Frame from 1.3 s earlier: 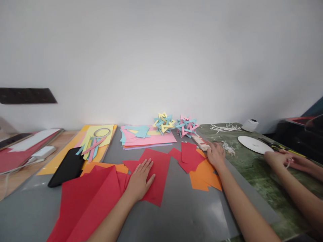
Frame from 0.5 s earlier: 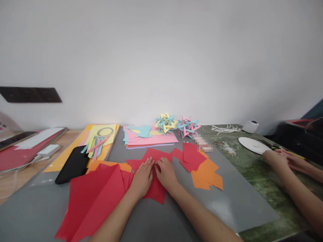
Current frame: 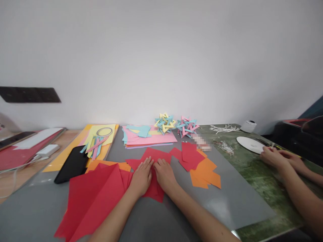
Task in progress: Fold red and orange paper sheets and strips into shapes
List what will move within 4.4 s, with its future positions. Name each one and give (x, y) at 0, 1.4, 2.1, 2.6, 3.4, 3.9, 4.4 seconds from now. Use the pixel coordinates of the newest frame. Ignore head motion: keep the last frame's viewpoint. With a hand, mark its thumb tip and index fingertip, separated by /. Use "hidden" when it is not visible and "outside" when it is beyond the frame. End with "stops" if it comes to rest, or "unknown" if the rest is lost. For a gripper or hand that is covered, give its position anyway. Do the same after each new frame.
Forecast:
red paper square with diagonal crease: (141, 164) (141, 164) (141, 164) (141, 164) (147, 168) (144, 167) (150, 168)
red paper strip: (165, 159) (165, 159) (165, 159) (165, 159) (161, 169) (159, 168) (159, 176)
left hand: (149, 172)/(154, 162) (157, 180)/(151, 159) (160, 188)/(152, 159) (160, 188)/(151, 158) (148, 164)/(142, 151) (136, 157)/(134, 151) (147, 170)/(152, 162)
right hand: (157, 168)/(154, 167) (162, 176)/(161, 176) (157, 159)/(155, 160) (157, 157)/(154, 158) (150, 162)/(151, 154) (143, 177)/(144, 159) (161, 160)/(162, 161)

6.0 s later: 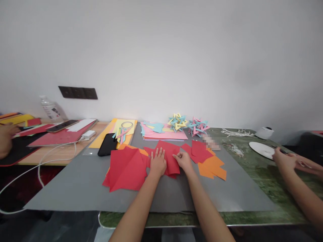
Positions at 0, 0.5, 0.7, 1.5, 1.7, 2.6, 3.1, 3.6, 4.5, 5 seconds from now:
red paper square with diagonal crease: (159, 156) (160, 156) (159, 156) (159, 155) (160, 155) (160, 154) (157, 154) (158, 149) (134, 159) (123, 168)
red paper strip: (173, 161) (172, 158) (173, 159) (174, 159) (173, 159) (178, 159) (197, 151) stops
right hand: (174, 155)/(178, 159) (174, 158)/(181, 165) (175, 161)/(180, 168) (177, 164)/(181, 171) (176, 167)/(182, 175) (186, 169)/(187, 170) (201, 172)/(213, 163) (188, 170)/(187, 160) (147, 175)/(137, 164) (134, 179)/(129, 169)

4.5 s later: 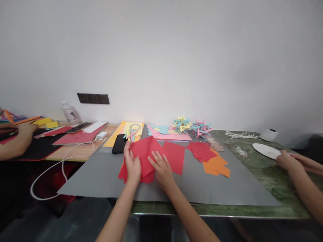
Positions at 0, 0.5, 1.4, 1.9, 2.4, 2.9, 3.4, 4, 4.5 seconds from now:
red rectangular paper sheet: (174, 158) (174, 158) (182, 155) (175, 154) (173, 156) (171, 161) (170, 161) (173, 154) (174, 154)
red paper square with diagonal crease: (145, 155) (135, 164) (137, 160) stops
left hand: (136, 157)/(130, 142) (145, 161)/(147, 155) (161, 145)/(164, 147) (161, 152)/(155, 141) unknown
right hand: (157, 168)/(148, 158) (145, 173)/(140, 164) (177, 165)/(174, 158) (163, 177)/(155, 172) (184, 150)/(182, 149) (172, 157)/(172, 147) (167, 161)/(167, 157) (173, 153)/(174, 151) (173, 153)/(172, 151)

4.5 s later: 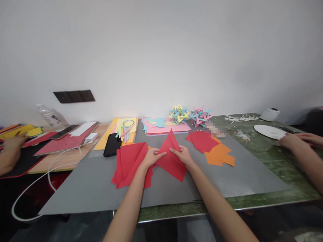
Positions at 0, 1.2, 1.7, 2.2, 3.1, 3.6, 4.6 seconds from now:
red rectangular paper sheet: (171, 157) (171, 160) (172, 167) (172, 168) (172, 169) (171, 168) (171, 160)
left hand: (167, 155)/(167, 155) (165, 153)/(167, 156) (168, 158)/(168, 161) (169, 159)/(167, 162) (169, 159)/(167, 163) (169, 158)/(167, 163) (166, 153)/(166, 156)
right hand: (172, 149)/(171, 147) (173, 150)/(171, 147) (180, 143)/(179, 144) (183, 142)/(182, 141) (183, 140)/(183, 140) (185, 140)/(185, 139) (180, 142)/(178, 147)

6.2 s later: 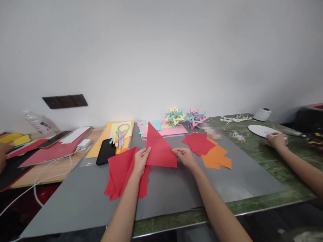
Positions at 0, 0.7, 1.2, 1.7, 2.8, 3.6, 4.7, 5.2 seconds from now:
red rectangular paper sheet: (159, 149) (161, 150) (163, 151) (163, 152) (166, 165) (166, 172) (166, 177) (166, 180)
left hand: (151, 149)/(152, 147) (151, 149)/(151, 142) (160, 157)/(158, 147) (159, 156)/(157, 146) (162, 157)/(161, 152) (164, 159)/(164, 157) (166, 160)/(165, 161) (165, 160)/(166, 161)
right hand: (173, 151)/(171, 152) (177, 147)/(173, 146) (171, 155)/(170, 145) (173, 153)/(172, 147) (177, 147)/(175, 146) (177, 148)/(175, 148) (170, 157)/(168, 156) (168, 158)/(167, 159)

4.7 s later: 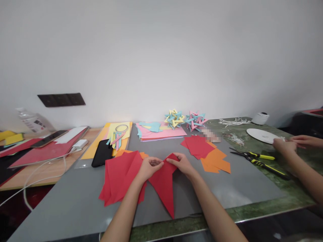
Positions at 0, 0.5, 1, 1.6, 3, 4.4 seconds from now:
red rectangular paper sheet: (164, 182) (165, 184) (164, 182) (166, 177) (166, 177) (161, 171)
left hand: (164, 164)/(163, 164) (164, 163)/(165, 164) (165, 164)/(166, 163) (164, 163)/(164, 162) (162, 161)/(163, 162) (157, 159)/(159, 159)
right hand: (169, 160)/(167, 159) (167, 161)/(165, 162) (170, 155)/(169, 159) (175, 151)/(174, 152) (168, 159)/(166, 159) (173, 158)/(172, 160)

